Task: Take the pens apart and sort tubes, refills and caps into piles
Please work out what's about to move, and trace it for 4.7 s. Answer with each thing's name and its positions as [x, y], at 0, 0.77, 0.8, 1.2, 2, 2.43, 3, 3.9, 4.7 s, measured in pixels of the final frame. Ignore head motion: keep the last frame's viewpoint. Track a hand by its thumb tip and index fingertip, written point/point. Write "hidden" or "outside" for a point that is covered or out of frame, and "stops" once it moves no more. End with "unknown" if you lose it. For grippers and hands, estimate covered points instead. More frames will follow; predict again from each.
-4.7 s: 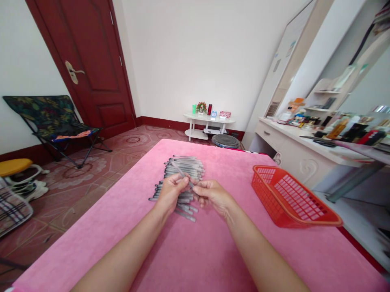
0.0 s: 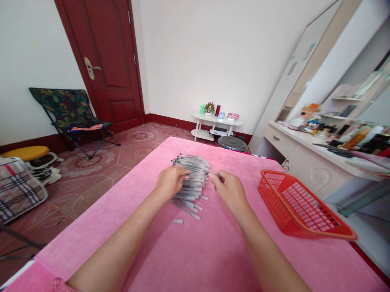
translucent gray pen tube: [195, 172] [197, 177] [197, 178] [197, 178] [194, 179] [183, 177] [185, 170] [191, 177] [184, 173]
left hand: [186, 177]/[192, 175] [189, 180]/[193, 184] [188, 180]/[193, 184] [189, 180]/[193, 183] [185, 183]/[187, 186] [175, 180]/[176, 186] [179, 174]/[181, 177] [185, 183]/[189, 183] [178, 178]/[181, 178]
right hand: [209, 176]/[211, 185] [212, 178]/[213, 187] [212, 179]/[213, 187] [211, 182]/[211, 186] [207, 185]/[206, 185] [203, 187]/[201, 187] [214, 193]/[213, 191] [204, 177]/[204, 187] [248, 175]/[251, 185]

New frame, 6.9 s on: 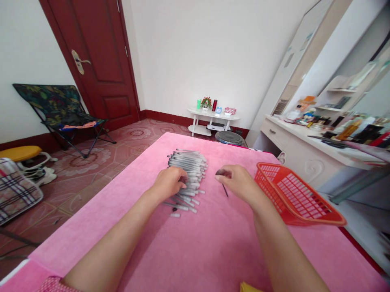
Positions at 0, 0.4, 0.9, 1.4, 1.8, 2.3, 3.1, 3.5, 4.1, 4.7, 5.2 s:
translucent gray pen tube: [188, 184] [193, 177] [189, 181] [190, 179] [167, 164] [172, 164] [180, 167] [181, 168] [182, 169] [182, 169] [177, 167]
left hand: [183, 186]/[186, 183] [191, 178]/[195, 177] [188, 177]/[187, 183] [191, 180]/[188, 184] [172, 159]/[170, 170] [170, 159]/[169, 157] [178, 161]/[177, 161] [179, 162]/[177, 162] [179, 162]/[178, 161] [179, 162]/[177, 162] [175, 161]/[174, 161]
right hand: [217, 176]/[215, 176] [199, 179]/[201, 186] [195, 183]/[194, 183] [196, 180]/[196, 186] [202, 176]/[199, 173] [182, 189]/[181, 190] [191, 177]/[193, 185] [192, 175]/[193, 184] [193, 177]/[196, 182] [192, 179]/[195, 186] [197, 184]/[196, 184]

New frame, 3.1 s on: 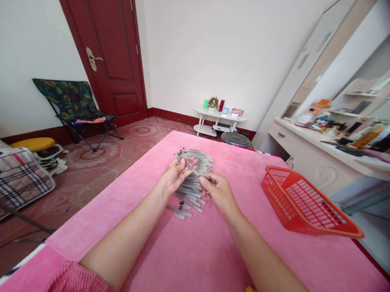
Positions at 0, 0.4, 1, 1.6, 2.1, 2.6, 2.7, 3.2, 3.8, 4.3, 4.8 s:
translucent gray pen tube: [189, 166] [190, 167] [191, 168] [191, 168] [185, 166] [190, 170] [191, 170] [183, 165] [204, 171] [288, 165] hidden
small black pen tip: hidden hidden hidden hidden [203, 180] [193, 210] stops
thin black ink refill: hidden hidden hidden hidden hidden hidden [198, 180] [229, 186] stops
left hand: [186, 160]/[186, 160] [187, 161]/[186, 160] [188, 161]/[186, 160] [187, 161]/[185, 160] [184, 159]/[183, 160] [188, 160]/[186, 161] [189, 160]/[187, 161] [183, 157]/[183, 158] [212, 174]/[209, 174] [202, 176]/[202, 174] [181, 196]/[187, 193]
right hand: [200, 176]/[201, 184] [201, 175]/[201, 184] [202, 177]/[204, 182] [201, 179]/[203, 186] [205, 184]/[204, 184] [197, 188]/[199, 190] [201, 186]/[204, 193] [239, 192]/[249, 202] [211, 183]/[210, 171] [285, 173]/[285, 170] [235, 177]/[232, 175]

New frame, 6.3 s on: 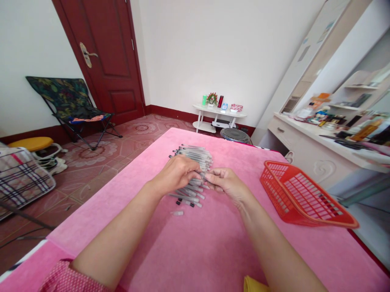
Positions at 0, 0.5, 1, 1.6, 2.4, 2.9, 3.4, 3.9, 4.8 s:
translucent gray pen tube: [195, 172] [178, 160] [188, 161] [190, 164] [189, 164] [190, 164] [178, 157] [189, 164] [207, 166]
clear pen cap: hidden [189, 192] [192, 216] stops
small black pen tip: hidden hidden hidden hidden hidden hidden [191, 197] [187, 208] [187, 208]
thin black ink refill: hidden hidden hidden hidden hidden hidden hidden [200, 179] [212, 181]
left hand: [201, 176]/[200, 177] [181, 147]/[183, 150] [185, 153]/[184, 151] [188, 156]/[185, 156] [187, 155]/[184, 155] [188, 155]/[185, 155] [176, 152]/[176, 152] [186, 154]/[183, 154] [210, 168]/[206, 168]
right hand: [204, 176]/[207, 182] [189, 192]/[191, 193] [197, 171]/[194, 182] [202, 171]/[202, 180] [202, 172]/[203, 178] [202, 172]/[202, 182] [192, 201]/[194, 198] [205, 185]/[210, 192] [211, 180]/[208, 166]

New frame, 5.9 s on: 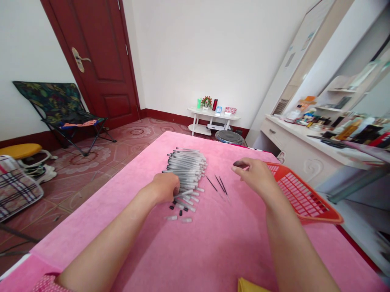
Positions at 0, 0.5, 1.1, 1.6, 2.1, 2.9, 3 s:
translucent gray pen tube: [180, 195] [187, 183] [188, 181] [187, 182] [186, 183] [178, 167] [179, 167]
left hand: [168, 197]/[175, 198] [180, 180]/[185, 183] [189, 179]/[187, 184] [190, 181]/[185, 189] [187, 181]/[179, 190] [177, 155]/[177, 155] [178, 156]/[178, 155]
right hand: [234, 168]/[233, 166] [196, 189]/[197, 192] [192, 183]/[197, 193] [194, 185]/[196, 187] [197, 187]/[197, 189] [190, 176]/[184, 187] [189, 177]/[187, 187]

